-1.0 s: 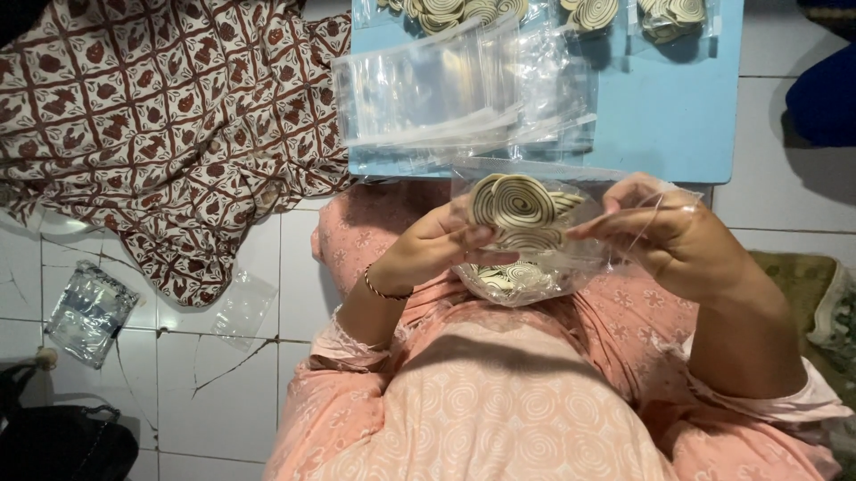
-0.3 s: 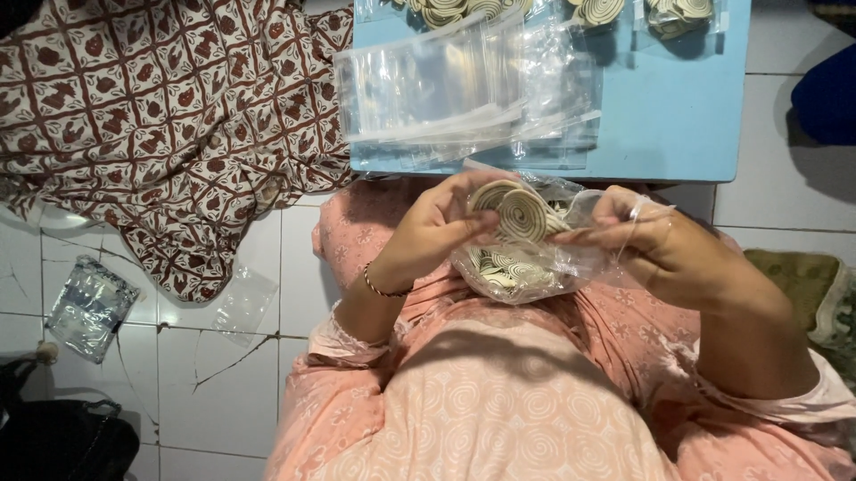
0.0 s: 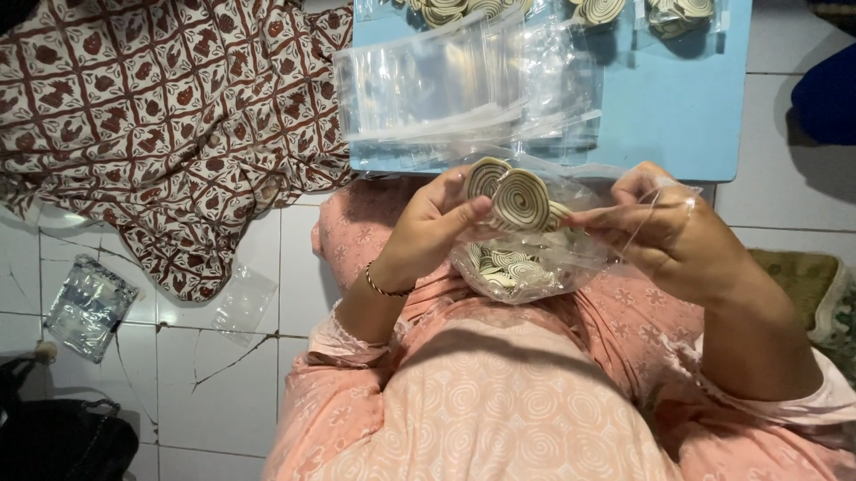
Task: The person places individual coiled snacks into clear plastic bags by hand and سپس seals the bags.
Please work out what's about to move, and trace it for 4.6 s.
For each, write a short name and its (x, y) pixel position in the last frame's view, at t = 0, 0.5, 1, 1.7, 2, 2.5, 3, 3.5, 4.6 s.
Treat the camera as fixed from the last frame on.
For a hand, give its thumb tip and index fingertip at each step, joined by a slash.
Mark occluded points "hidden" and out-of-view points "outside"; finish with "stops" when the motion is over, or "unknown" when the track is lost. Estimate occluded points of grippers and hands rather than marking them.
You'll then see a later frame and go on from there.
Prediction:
small clear plastic bag with coiled snacks: (546, 207) (543, 204) (541, 212) (530, 218) (528, 218) (544, 202) (543, 211) (541, 211) (543, 204)
left hand: (489, 207)/(502, 171) (491, 206)/(494, 169) (494, 215)/(499, 177) (492, 211)/(490, 186) (478, 199)/(446, 181) (479, 193)/(472, 186) (498, 221)/(479, 158) (504, 224)/(492, 178) (519, 233)/(506, 198)
right hand: (602, 240)/(576, 225) (600, 240)/(573, 215) (600, 252)/(565, 238) (594, 250)/(565, 259) (594, 249)/(543, 237) (613, 232)/(601, 237) (605, 252)/(561, 239) (599, 241)/(563, 237) (659, 204)/(623, 158)

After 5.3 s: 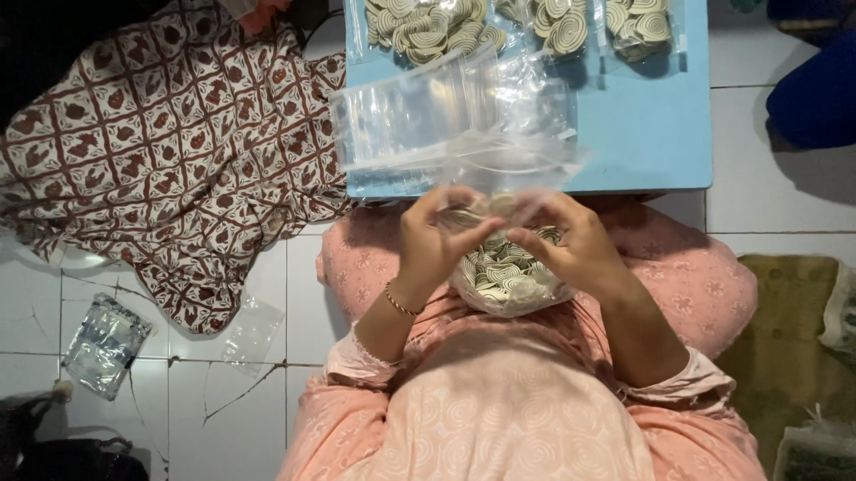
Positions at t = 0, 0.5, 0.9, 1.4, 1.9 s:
small clear plastic bag with coiled snacks: (506, 184) (483, 180) (492, 187) (498, 196) (489, 213)
left hand: (508, 230)/(483, 204) (484, 211)/(457, 192) (496, 228)/(472, 199) (500, 239)/(479, 196) (487, 246)/(475, 207)
right hand: (509, 235)/(517, 225) (501, 258)/(507, 243) (495, 268)/(508, 265) (497, 263)/(511, 263) (503, 245)/(512, 238)

